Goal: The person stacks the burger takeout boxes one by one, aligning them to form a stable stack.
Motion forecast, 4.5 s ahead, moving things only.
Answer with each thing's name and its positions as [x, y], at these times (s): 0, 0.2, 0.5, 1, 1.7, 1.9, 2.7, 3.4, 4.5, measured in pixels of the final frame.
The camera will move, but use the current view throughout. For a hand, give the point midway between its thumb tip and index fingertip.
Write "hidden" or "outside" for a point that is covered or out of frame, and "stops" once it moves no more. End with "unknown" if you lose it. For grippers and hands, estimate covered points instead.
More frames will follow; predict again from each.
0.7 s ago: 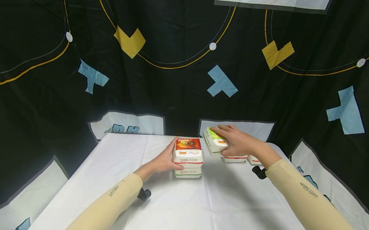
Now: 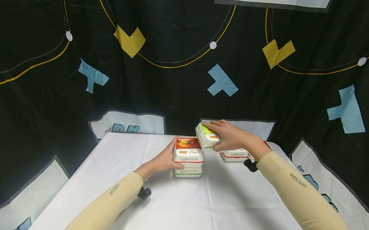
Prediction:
green-topped white burger box: [209, 137] [207, 137] [204, 137] [198, 137] [193, 138] [192, 138] [192, 138] [190, 138] [188, 138]
right hand: [204, 136] [201, 135] [199, 135] [192, 136] [187, 137] [186, 137] [189, 139] [187, 140] [184, 138]

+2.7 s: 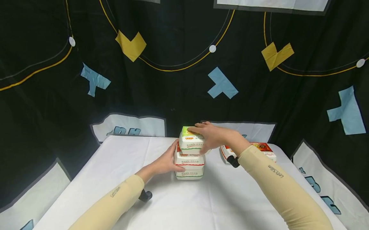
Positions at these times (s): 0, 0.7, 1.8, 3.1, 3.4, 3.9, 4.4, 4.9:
left hand: [179, 153] [179, 152] [180, 153] [181, 154] [180, 147] [178, 144] [177, 144] [180, 136]

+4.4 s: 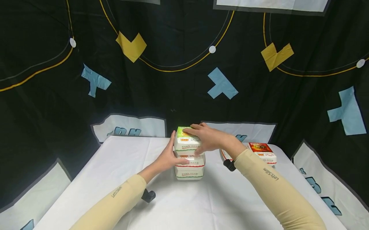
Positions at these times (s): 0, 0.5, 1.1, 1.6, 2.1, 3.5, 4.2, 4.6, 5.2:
left hand: [177, 144] [180, 136] stops
right hand: [185, 142] [185, 143] [186, 143] [194, 140] [205, 135] [220, 146] [220, 150] stops

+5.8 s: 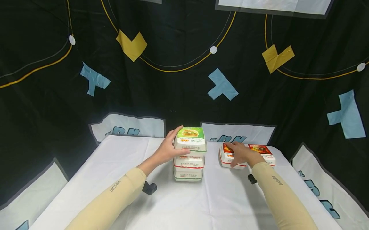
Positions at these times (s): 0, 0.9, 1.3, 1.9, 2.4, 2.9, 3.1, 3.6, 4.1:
red-topped white burger box: [234, 156] [234, 156] [233, 155] [233, 153] [232, 150] [231, 149] [230, 148] [229, 144] [230, 140]
right hand: [222, 154] [222, 154] [222, 152] [222, 151] [221, 148] [220, 147] [220, 146] [219, 143] [219, 139]

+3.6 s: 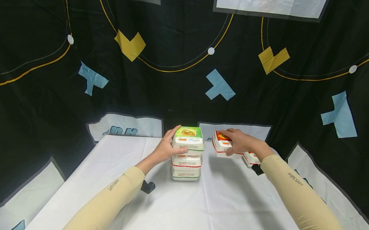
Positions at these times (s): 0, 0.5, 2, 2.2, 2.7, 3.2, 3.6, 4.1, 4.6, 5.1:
red-topped white burger box: [227, 144] [227, 140] [217, 126] [214, 125] [206, 125] [199, 126] [196, 126] [194, 127] stops
right hand: [216, 142] [217, 138] [208, 124] [206, 123] [198, 123] [190, 124] [186, 125] stops

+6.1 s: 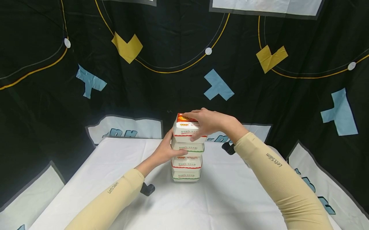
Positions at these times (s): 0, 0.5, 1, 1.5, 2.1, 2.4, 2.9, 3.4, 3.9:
left hand: [179, 138] [179, 138] [175, 132] [175, 125] stops
right hand: [182, 128] [182, 127] [183, 128] [183, 128] [184, 127] [192, 125] [211, 124] [229, 130] [236, 138]

